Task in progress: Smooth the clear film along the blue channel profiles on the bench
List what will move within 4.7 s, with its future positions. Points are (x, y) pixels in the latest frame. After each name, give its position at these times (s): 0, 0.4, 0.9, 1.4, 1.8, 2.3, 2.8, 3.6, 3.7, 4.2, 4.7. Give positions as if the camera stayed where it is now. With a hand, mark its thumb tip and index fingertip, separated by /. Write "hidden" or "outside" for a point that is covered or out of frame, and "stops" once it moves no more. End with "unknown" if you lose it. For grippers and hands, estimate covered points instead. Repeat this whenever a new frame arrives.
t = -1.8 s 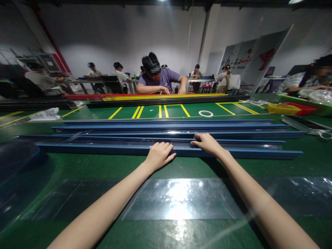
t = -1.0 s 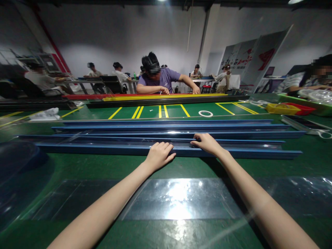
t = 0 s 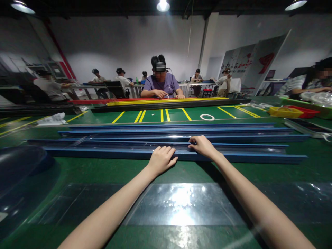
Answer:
long blue channel profile lined with clear film: (166, 151) (172, 151) (181, 151) stops
left hand: (177, 157)/(174, 152) (177, 157)/(172, 151) (178, 158)/(171, 152) (178, 158)/(170, 154) (178, 158)/(170, 154) (178, 158)/(169, 155) (179, 158)/(168, 156) (178, 158)/(169, 154) stops
right hand: (189, 146)/(189, 145) (196, 146)/(194, 145) (211, 147)/(209, 146) (200, 147)/(203, 147) stops

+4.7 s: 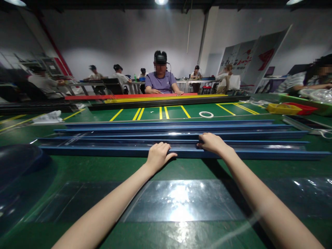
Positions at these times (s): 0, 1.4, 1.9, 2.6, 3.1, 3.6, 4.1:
long blue channel profile lined with clear film: (179, 148) (188, 149) (200, 149) stops

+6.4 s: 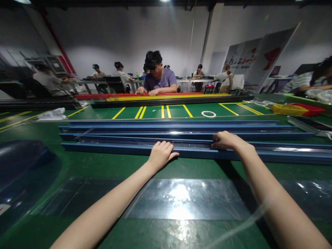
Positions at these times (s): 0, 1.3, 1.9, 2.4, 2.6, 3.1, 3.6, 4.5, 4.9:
long blue channel profile lined with clear film: (215, 151) (215, 150) (223, 150) stops
right hand: (213, 145)/(216, 145) (192, 143)/(195, 142) (199, 143)/(203, 143) stops

